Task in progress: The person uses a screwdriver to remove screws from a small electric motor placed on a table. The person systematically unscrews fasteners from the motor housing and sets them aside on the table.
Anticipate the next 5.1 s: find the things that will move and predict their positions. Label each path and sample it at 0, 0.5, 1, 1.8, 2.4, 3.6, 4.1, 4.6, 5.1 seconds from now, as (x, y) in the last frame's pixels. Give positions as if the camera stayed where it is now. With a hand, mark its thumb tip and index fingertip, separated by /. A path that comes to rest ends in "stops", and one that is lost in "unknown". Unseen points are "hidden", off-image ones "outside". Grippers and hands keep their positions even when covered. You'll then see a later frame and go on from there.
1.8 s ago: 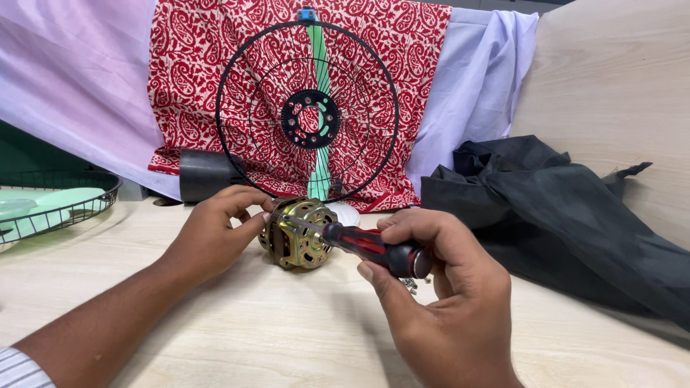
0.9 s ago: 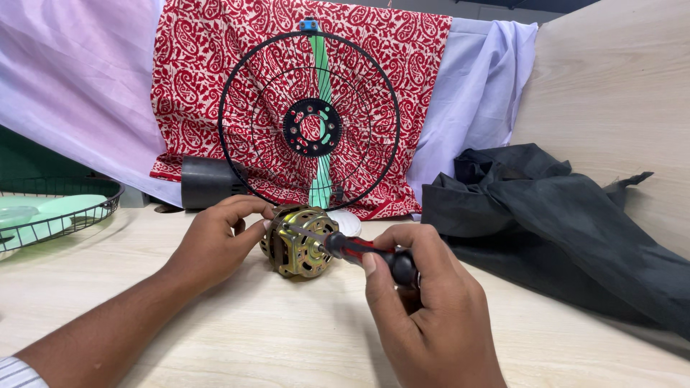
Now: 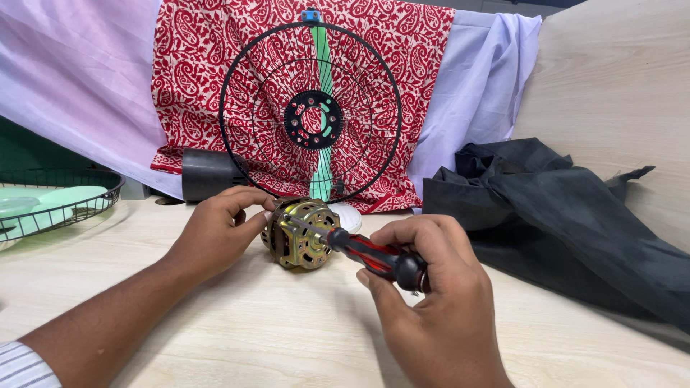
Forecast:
red and black screwdriver: (359, 249) (359, 242) (352, 243) (370, 231) (367, 236) (372, 240) (365, 251) stops
right hand: (361, 272)/(378, 239) (362, 273)/(382, 237) (374, 254)/(388, 239) (378, 251)/(405, 207) (396, 242)/(400, 233) (395, 268)/(400, 225) (378, 279)/(388, 251) (374, 266)/(389, 248) (360, 267)/(380, 253)

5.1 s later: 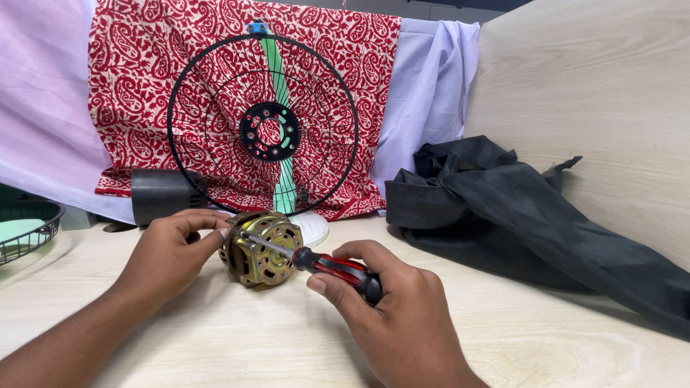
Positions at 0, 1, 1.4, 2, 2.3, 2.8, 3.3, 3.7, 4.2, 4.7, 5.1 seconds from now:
left hand: (229, 232)/(227, 233) (227, 235)/(232, 222) (227, 235)/(231, 221) (229, 233)/(234, 221) (232, 232)/(235, 223) (233, 232)/(235, 223) (225, 207)/(225, 231) (308, 243)/(324, 277) (299, 237)/(321, 268) (224, 212)/(224, 207) (227, 225)/(231, 218)
right hand: (315, 280)/(336, 263) (324, 295)/(333, 257) (325, 278)/(330, 265) (351, 289)/(344, 250) (349, 297)/(328, 274) (338, 294)/(352, 229) (342, 296)/(343, 264) (348, 301)/(332, 267) (328, 279)/(344, 255) (314, 280)/(332, 248) (313, 282)/(331, 253)

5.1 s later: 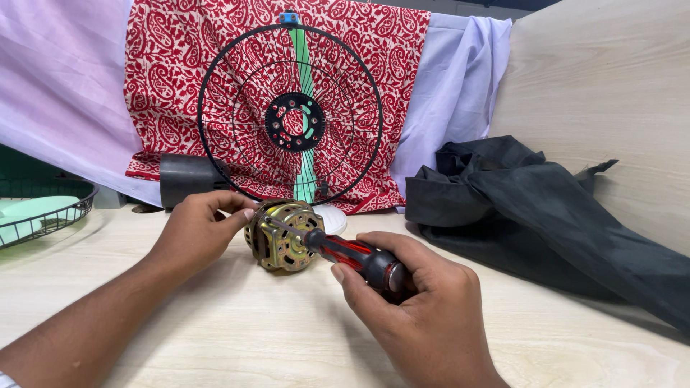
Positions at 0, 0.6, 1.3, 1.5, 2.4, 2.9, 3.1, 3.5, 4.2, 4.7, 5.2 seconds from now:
right hand: (340, 272)/(357, 245) (352, 268)/(365, 243) (358, 252)/(367, 249) (360, 258)/(364, 243) (348, 261)/(366, 237) (359, 273)/(364, 241) (356, 261)/(359, 242) (362, 257)/(361, 235) (353, 285)/(363, 231) (365, 284)/(357, 240) (348, 278)/(351, 255)

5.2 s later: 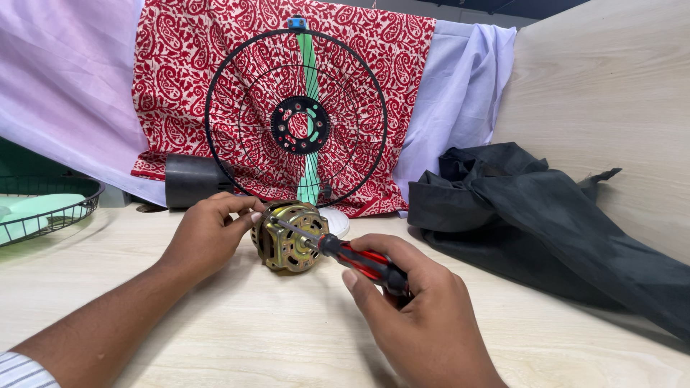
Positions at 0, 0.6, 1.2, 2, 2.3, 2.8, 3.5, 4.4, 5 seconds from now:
red and black screwdriver: (346, 253) (340, 253) (340, 245) (339, 246) (334, 250) (335, 246) (337, 249) (336, 246) (336, 268)
right hand: (353, 279)/(356, 256) (345, 287)/(369, 236) (351, 282)/(361, 251) (353, 274)/(367, 230) (337, 294)/(348, 245) (355, 280)/(354, 274) (341, 282)/(356, 235) (347, 269)/(348, 257) (339, 284)/(353, 254)

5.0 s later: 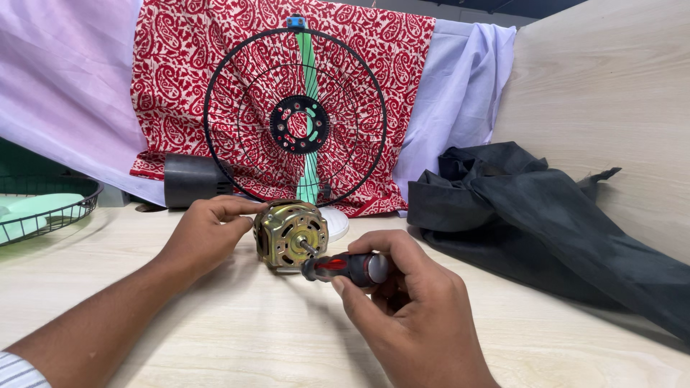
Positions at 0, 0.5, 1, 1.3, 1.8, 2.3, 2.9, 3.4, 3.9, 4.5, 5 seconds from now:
red and black screwdriver: (336, 267) (347, 241) (350, 240) (350, 238) (350, 239) (349, 243) (351, 242) (350, 238) stops
left hand: (250, 221)/(265, 207) (253, 210)/(267, 212) (290, 241)/(265, 213) (303, 246)/(261, 212) (302, 246)/(266, 217) stops
right hand: (339, 283)/(353, 253) (359, 262)/(378, 239) (363, 260)/(386, 230) (365, 258)/(388, 235) (364, 262)/(383, 237) (357, 264)/(373, 231) (371, 257)/(374, 234) (367, 265)/(391, 220) (365, 270)/(371, 232) (363, 259)/(382, 222) (364, 262)/(385, 220)

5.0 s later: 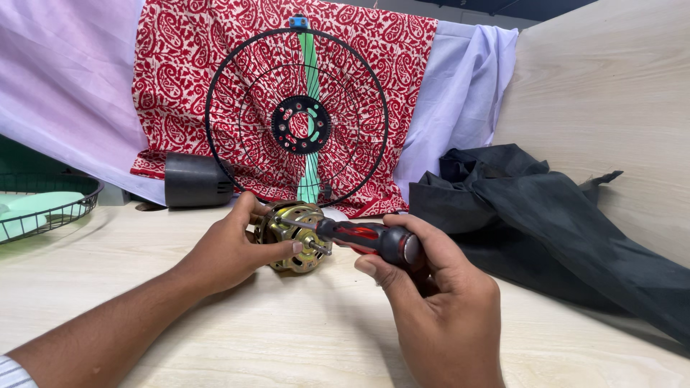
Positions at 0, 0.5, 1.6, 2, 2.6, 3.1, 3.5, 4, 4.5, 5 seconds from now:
red and black screwdriver: (351, 234) (351, 239) (352, 243) (350, 246) (355, 244) (354, 244) (350, 257) (349, 250) (350, 244) (347, 255)
right hand: (365, 260)/(386, 218) (373, 251)/(370, 236) (361, 268)/(372, 237) (370, 251)/(364, 246) (364, 260)/(379, 239) (367, 267)/(381, 235) (356, 287)/(371, 242) (349, 279)/(357, 249) (369, 261)/(375, 243) (356, 287)/(362, 254)

